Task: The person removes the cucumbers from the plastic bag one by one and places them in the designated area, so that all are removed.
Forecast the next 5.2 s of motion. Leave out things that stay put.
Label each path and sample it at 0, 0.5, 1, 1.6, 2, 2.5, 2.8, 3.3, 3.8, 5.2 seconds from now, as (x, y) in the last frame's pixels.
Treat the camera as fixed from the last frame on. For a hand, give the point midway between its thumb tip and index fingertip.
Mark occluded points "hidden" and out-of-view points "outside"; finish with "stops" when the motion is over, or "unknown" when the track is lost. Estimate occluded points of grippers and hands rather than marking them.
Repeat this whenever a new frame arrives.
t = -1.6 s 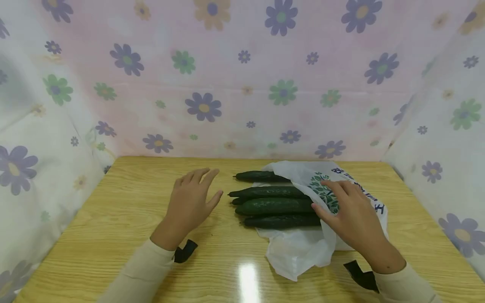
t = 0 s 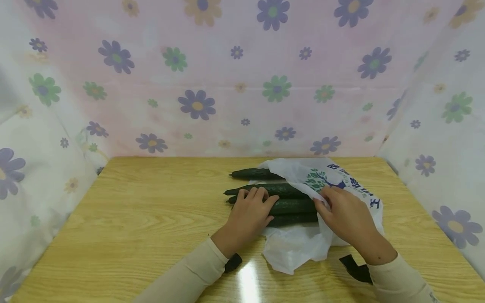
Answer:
dark green cucumber: (283, 206) (283, 207) (284, 207) (281, 201) (268, 200) (235, 191) (207, 182) (174, 181) (166, 178) (164, 171)
left hand: (281, 209) (282, 210) (283, 209) (277, 203) (259, 201) (219, 195) (190, 189) (160, 188) (156, 181) (196, 164)

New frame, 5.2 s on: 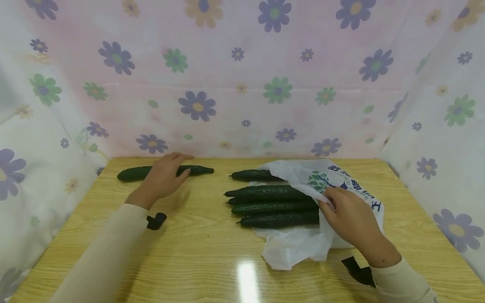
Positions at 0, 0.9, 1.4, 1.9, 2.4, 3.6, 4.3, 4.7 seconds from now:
left hand: (196, 165) (271, 189) (275, 197) (275, 201) (275, 202) (275, 203) (279, 202) (278, 202)

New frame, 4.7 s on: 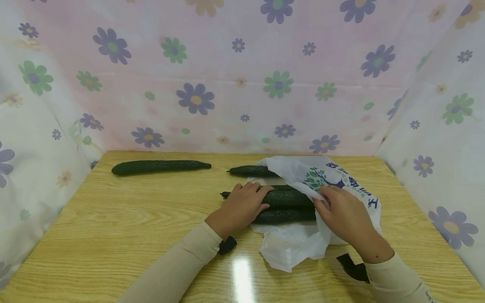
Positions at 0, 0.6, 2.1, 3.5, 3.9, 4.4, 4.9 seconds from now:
dark green cucumber: (274, 197) (270, 194) (264, 192) (236, 184) (211, 179) (178, 174) (158, 174)
left hand: (277, 198) (271, 195) (263, 192) (234, 185) (208, 181) (175, 177) (156, 178)

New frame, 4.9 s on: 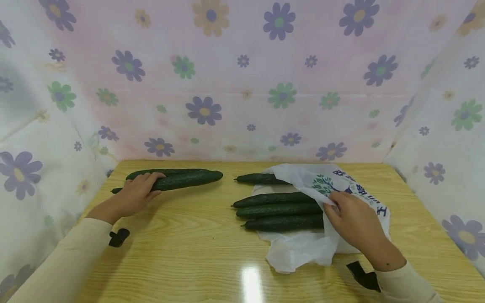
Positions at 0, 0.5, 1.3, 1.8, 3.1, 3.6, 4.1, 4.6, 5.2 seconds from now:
left hand: (167, 185) (164, 187) (166, 185) (165, 187) (189, 175) (218, 172) (237, 169) (263, 185) (285, 214)

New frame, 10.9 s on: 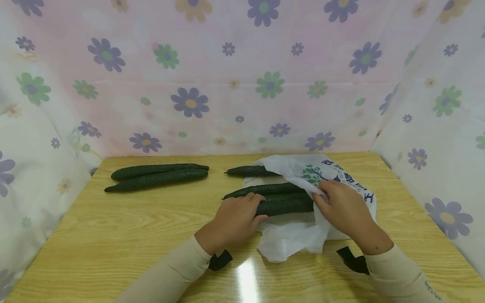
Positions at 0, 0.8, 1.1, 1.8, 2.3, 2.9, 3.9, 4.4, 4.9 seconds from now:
dark green cucumber: (276, 206) (262, 195) (256, 194) (245, 189) (230, 184) (211, 183) (179, 188) (166, 189) (160, 189)
left hand: (271, 210) (256, 198) (251, 197) (238, 190) (225, 187) (205, 186) (170, 190) (158, 192) (151, 193)

